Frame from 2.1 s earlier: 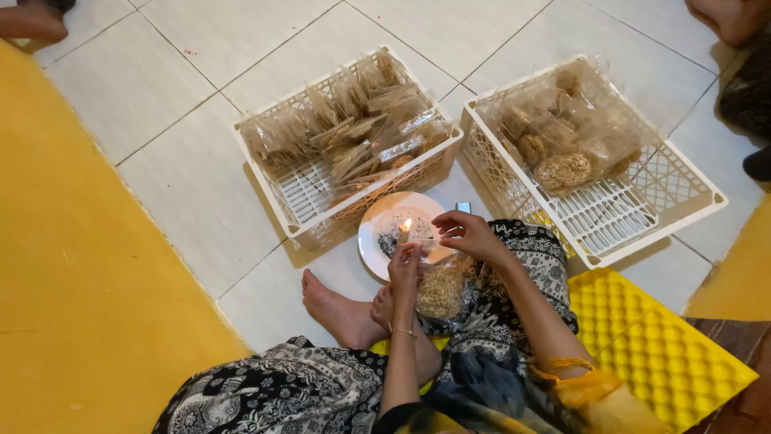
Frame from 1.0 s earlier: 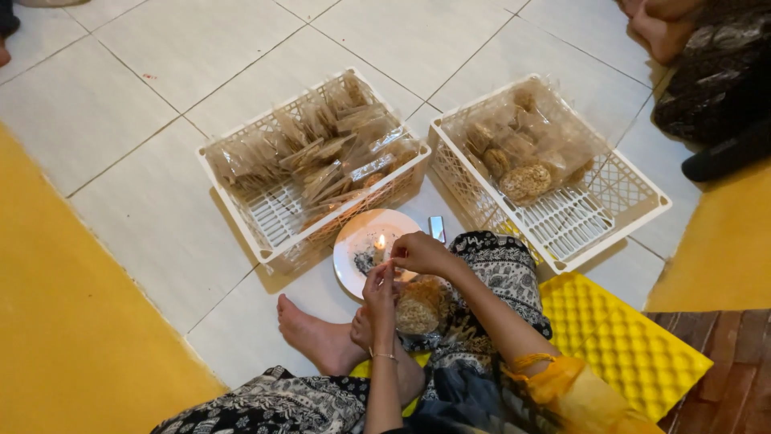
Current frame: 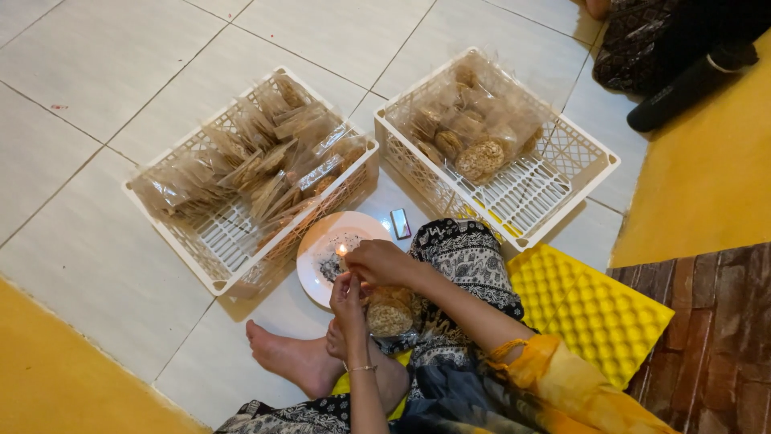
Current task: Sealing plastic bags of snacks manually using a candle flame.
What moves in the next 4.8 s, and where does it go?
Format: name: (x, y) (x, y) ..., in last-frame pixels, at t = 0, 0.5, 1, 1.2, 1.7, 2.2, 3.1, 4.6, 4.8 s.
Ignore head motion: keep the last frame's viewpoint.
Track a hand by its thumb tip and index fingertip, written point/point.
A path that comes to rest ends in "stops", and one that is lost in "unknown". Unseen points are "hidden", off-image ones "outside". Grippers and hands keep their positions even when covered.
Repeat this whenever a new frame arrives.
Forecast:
clear plastic bag of round crackers: (389, 310) (384, 311) (371, 306) (370, 303) (366, 302) (366, 302) (371, 301) (402, 313) (400, 313)
left hand: (352, 273)/(355, 274) (350, 274)/(356, 277) (331, 279)/(335, 284) (328, 278)/(332, 281) (324, 272)/(326, 277) (323, 270)/(325, 275) (333, 269)/(336, 274) (387, 271)/(392, 277) (385, 274)/(390, 278)
right hand: (355, 270)/(356, 270) (363, 264)/(360, 269) (363, 261)/(362, 263) (360, 261)/(358, 264) (352, 256)/(354, 262) (352, 253)/(354, 261) (362, 254)/(360, 259) (405, 271)/(404, 272) (403, 277)/(397, 254)

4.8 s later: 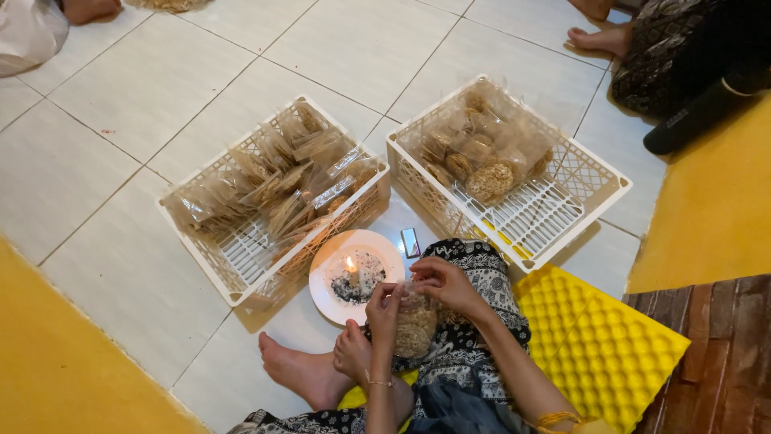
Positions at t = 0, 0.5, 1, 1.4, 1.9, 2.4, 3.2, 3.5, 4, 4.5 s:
clear plastic bag of round crackers: (413, 325) (407, 325) (402, 324) (397, 317) (401, 317) (379, 321) (375, 319) stops
left hand: (398, 286)/(403, 290) (385, 283)/(389, 290) (373, 282)/(378, 288) (363, 282)/(369, 288) (365, 279)/(367, 284) (343, 287)/(344, 290) (337, 286)/(337, 290) (337, 284)/(339, 289) (338, 280)/(341, 285) (342, 279)/(344, 284)
right hand: (416, 289)/(411, 267) (403, 283)/(400, 268) (397, 274)/(396, 279) (394, 277)/(393, 273) (398, 264)/(396, 280) (385, 275)/(388, 282) (374, 269)/(375, 273) stops

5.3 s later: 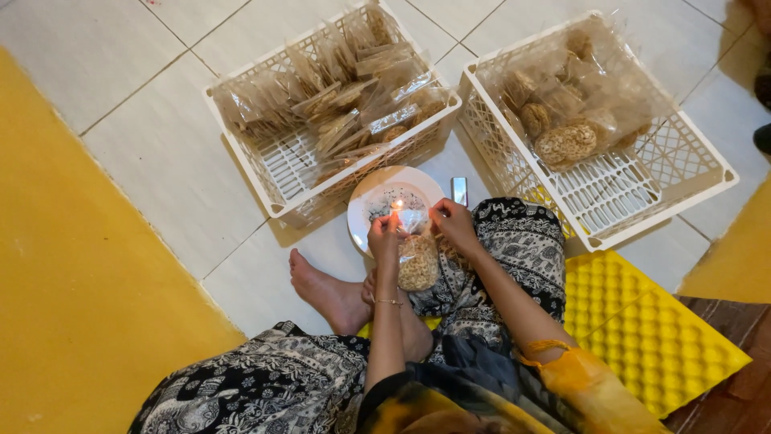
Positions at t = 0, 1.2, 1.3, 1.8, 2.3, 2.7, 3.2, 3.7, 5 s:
clear plastic bag of round crackers: (417, 257) (437, 277) (439, 275) (441, 272) (445, 269) (445, 269) (444, 267) (440, 263) (409, 257)
left hand: (393, 213)/(393, 217) (441, 231)/(441, 237) (440, 232)/(442, 235) (438, 227)/(441, 232) (440, 224)/(444, 230) (440, 223)/(442, 229) (435, 222)/(438, 227) (435, 225)/(432, 220) (410, 240)/(402, 258)
right hand: (428, 212)/(428, 217) (441, 234)/(441, 225) (442, 232)/(443, 228) (445, 229)/(446, 226) (456, 225)/(447, 210) (457, 226)/(448, 216) (452, 232)/(450, 227) (449, 225)/(445, 226) (426, 211)/(423, 204)

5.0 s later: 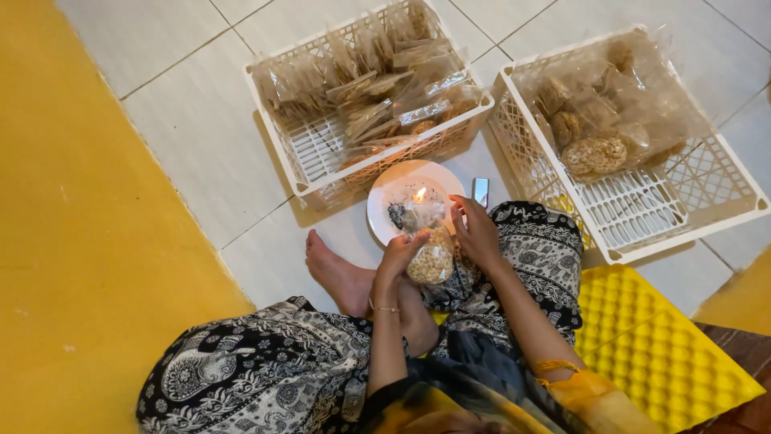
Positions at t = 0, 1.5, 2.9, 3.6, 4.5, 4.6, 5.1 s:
clear plastic bag of round crackers: (430, 251) (433, 249) (437, 262) (441, 269) stops
left hand: (433, 234)/(423, 252) (437, 231)/(425, 244) (451, 243)/(435, 251) (451, 259)/(430, 261) stops
right hand: (454, 206)/(450, 199) (456, 206)/(451, 199) (467, 197)/(463, 194) (454, 217)/(452, 214) stops

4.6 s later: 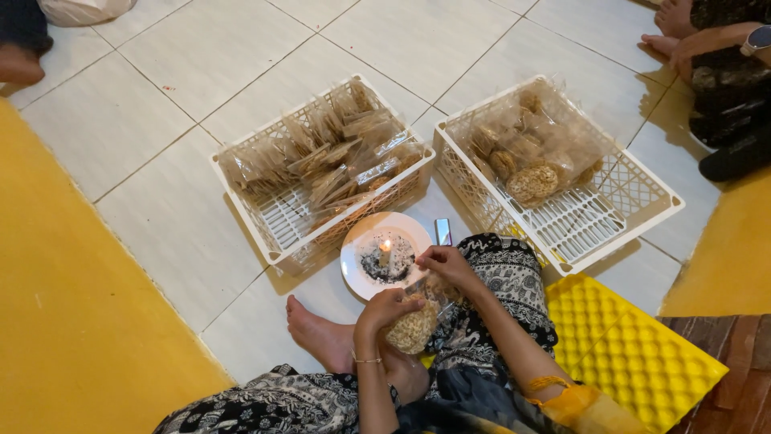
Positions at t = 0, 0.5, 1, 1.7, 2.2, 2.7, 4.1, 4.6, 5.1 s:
clear plastic bag of round crackers: (416, 317) (412, 316) (412, 313) (411, 313) (412, 315) (413, 319) (409, 254) (419, 227) (293, 160)
left hand: (427, 307)/(406, 312) (424, 305)/(404, 309) (422, 304)/(404, 308) (423, 305)/(404, 308) (422, 303)/(403, 308) (419, 303)/(402, 314) (410, 252)/(403, 256) (415, 243)/(409, 207) (267, 161)/(277, 163)
right hand: (418, 261)/(418, 263) (417, 265)/(416, 260) (418, 265)/(415, 248) (416, 268)/(416, 246) (417, 269)/(416, 245) (421, 268)/(419, 256) (424, 280)/(416, 240) (423, 240)/(425, 224) (434, 258)/(433, 240)

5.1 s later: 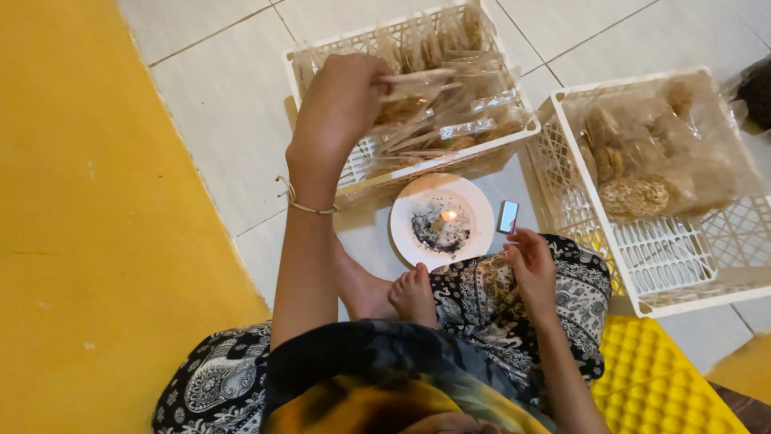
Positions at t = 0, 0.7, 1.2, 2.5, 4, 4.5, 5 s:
clear plastic bag of round crackers: (407, 94) (393, 167) (404, 166) (397, 178) hidden hidden hidden
clear plastic bag of round crackers: (635, 198) (635, 198) (635, 198) (635, 198) (619, 202) (676, 229) (606, 317)
left hand: (378, 87)/(387, 91) (357, 160)/(363, 164) (373, 167)/(378, 166) (385, 182)/(368, 172) (439, 124)/(445, 114) (536, 172)/(541, 162) (610, 348)/(616, 308)
right hand: (509, 248)/(514, 228) (500, 263)/(498, 245) (496, 263)/(490, 251) (492, 273)/(482, 268) (645, 205)/(654, 196) (722, 237)/(713, 224) (689, 325)/(674, 306)

